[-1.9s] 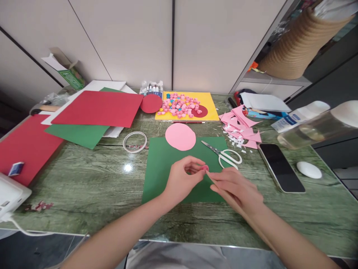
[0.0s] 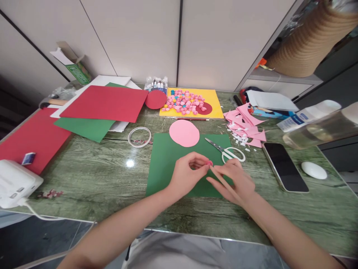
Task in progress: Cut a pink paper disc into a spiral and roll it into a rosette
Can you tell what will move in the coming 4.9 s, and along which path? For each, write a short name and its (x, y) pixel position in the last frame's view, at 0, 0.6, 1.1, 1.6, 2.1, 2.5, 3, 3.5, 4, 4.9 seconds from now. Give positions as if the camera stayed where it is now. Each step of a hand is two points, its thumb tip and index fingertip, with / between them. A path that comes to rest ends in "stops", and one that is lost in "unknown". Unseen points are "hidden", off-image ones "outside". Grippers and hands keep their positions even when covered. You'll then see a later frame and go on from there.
wooden stick: (234, 194) (236, 195) (241, 204) (248, 196) (240, 176) (240, 179) (237, 169) (236, 169) (238, 168) (232, 175)
left hand: (213, 166)/(211, 164) (212, 166)/(211, 165) (215, 171)/(213, 168) (215, 167)/(208, 164) (214, 166)/(208, 162) (213, 165)/(208, 162) (211, 161)/(207, 159) (212, 166)/(203, 157) (210, 161)/(208, 157) (209, 168)/(211, 158)
right hand: (210, 176)/(211, 171) (214, 175)/(214, 176) (214, 177)/(219, 182) (226, 175)/(233, 186) (212, 166)/(220, 163) (213, 166)/(222, 164) (218, 158)/(217, 158) (217, 159)/(216, 158) (219, 157)/(218, 157) (210, 166)/(220, 166)

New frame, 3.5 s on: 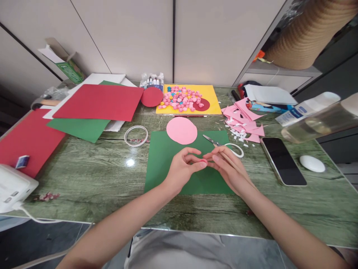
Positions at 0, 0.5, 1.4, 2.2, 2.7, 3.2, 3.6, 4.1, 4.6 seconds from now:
left hand: (209, 163)/(201, 155) (207, 159)/(205, 155) (206, 165)/(208, 156) (210, 162)/(207, 154) (209, 164)/(207, 155) (210, 162)/(210, 158) (206, 157)/(200, 150) (207, 161)/(198, 154) (208, 160)/(204, 155)
right hand: (215, 156)/(214, 155) (216, 154)/(215, 154) (207, 163)/(218, 163) (210, 158)/(212, 158) (206, 164)/(211, 159) (205, 166)/(211, 158) (215, 154)/(214, 152) (214, 155)/(214, 153) (208, 159)/(212, 155)

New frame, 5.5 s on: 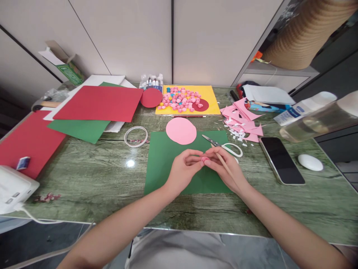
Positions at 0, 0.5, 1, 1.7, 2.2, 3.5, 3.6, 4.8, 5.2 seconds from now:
pink paper rosette: (205, 160) (205, 159) (205, 160) (200, 157) (202, 162) (210, 167) (210, 164) (204, 160) (201, 159)
left hand: (207, 161)/(204, 156) (209, 164)/(202, 155) (208, 161)/(205, 158) (203, 156)/(199, 152) (208, 164)/(201, 154) (215, 170)/(206, 161) (213, 168)/(206, 160) (209, 163)/(204, 157) (207, 160)/(200, 153)
right hand: (205, 162)/(208, 155) (205, 161)/(208, 155) (211, 155)/(208, 154) (211, 155)/(209, 153) (211, 155)/(209, 153) (210, 156)/(208, 154) stops

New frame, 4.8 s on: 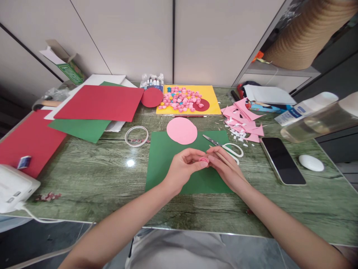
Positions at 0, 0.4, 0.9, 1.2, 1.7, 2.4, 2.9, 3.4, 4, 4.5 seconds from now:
wooden stick: (229, 164) (228, 164) (229, 164) (228, 164) (228, 164) (227, 163) (224, 160) (222, 163) (212, 173) (212, 172)
pink paper rosette: (205, 160) (202, 158) (203, 156) (202, 158) (202, 157) (197, 156) (176, 101) (171, 101) hidden hidden
left hand: (210, 163)/(205, 157) (208, 160)/(201, 153) (205, 156)/(202, 152) (206, 159)/(197, 152) (207, 159)/(200, 155) (203, 158)/(198, 151) (179, 101)/(176, 100) (175, 105)/(172, 102) unknown
right hand: (210, 156)/(209, 154) (209, 157)/(208, 154) (209, 157)/(208, 154) (209, 158)/(208, 154) (209, 158)/(208, 155) (209, 158)/(208, 154) (209, 159)/(209, 155) (208, 160)/(207, 158) (203, 166)/(199, 163) (203, 167)/(199, 163)

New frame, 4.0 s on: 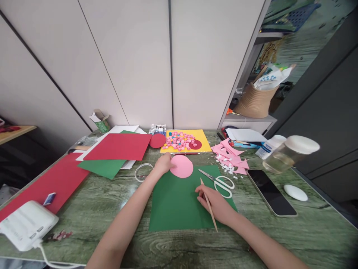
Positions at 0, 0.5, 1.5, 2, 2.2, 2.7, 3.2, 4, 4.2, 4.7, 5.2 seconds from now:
wooden stick: (209, 205) (209, 204) (202, 189) (201, 190) (201, 188) (204, 182) (210, 174) (210, 161) stops
pink paper disc: (181, 166) (181, 165) (178, 166) (183, 169) (182, 168) (180, 167) (179, 167) (179, 169) (182, 170) (191, 188) (195, 187)
pink paper disc: hidden hidden (186, 173) (186, 174) (186, 174) (186, 174) (182, 184) stops
right hand: (200, 198)/(196, 195) (200, 198)/(196, 195) (205, 188)/(205, 186) (203, 190)/(203, 188) (205, 189)/(204, 185) (207, 183)/(206, 181) (211, 177)/(210, 171) (222, 188)/(224, 186) (222, 187)/(225, 187) (205, 189)/(207, 195) (205, 189)/(210, 197)

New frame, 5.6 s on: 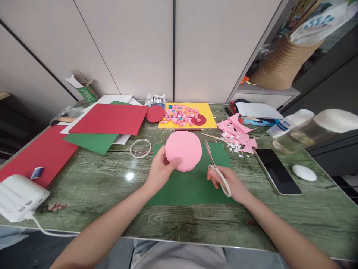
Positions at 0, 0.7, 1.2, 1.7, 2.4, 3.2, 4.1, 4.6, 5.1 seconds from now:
white-handled scissors: (216, 168) (215, 170) (215, 169) (214, 169) (214, 169) (214, 169) (213, 167) (234, 149) (240, 147)
right hand: (209, 169)/(211, 181) (207, 171)/(212, 183) (208, 171)/(212, 183) (208, 171)/(212, 184) (207, 171)/(211, 183) (207, 171)/(211, 183) (207, 171)/(213, 183) (233, 145)/(230, 159) (244, 140)/(232, 148)

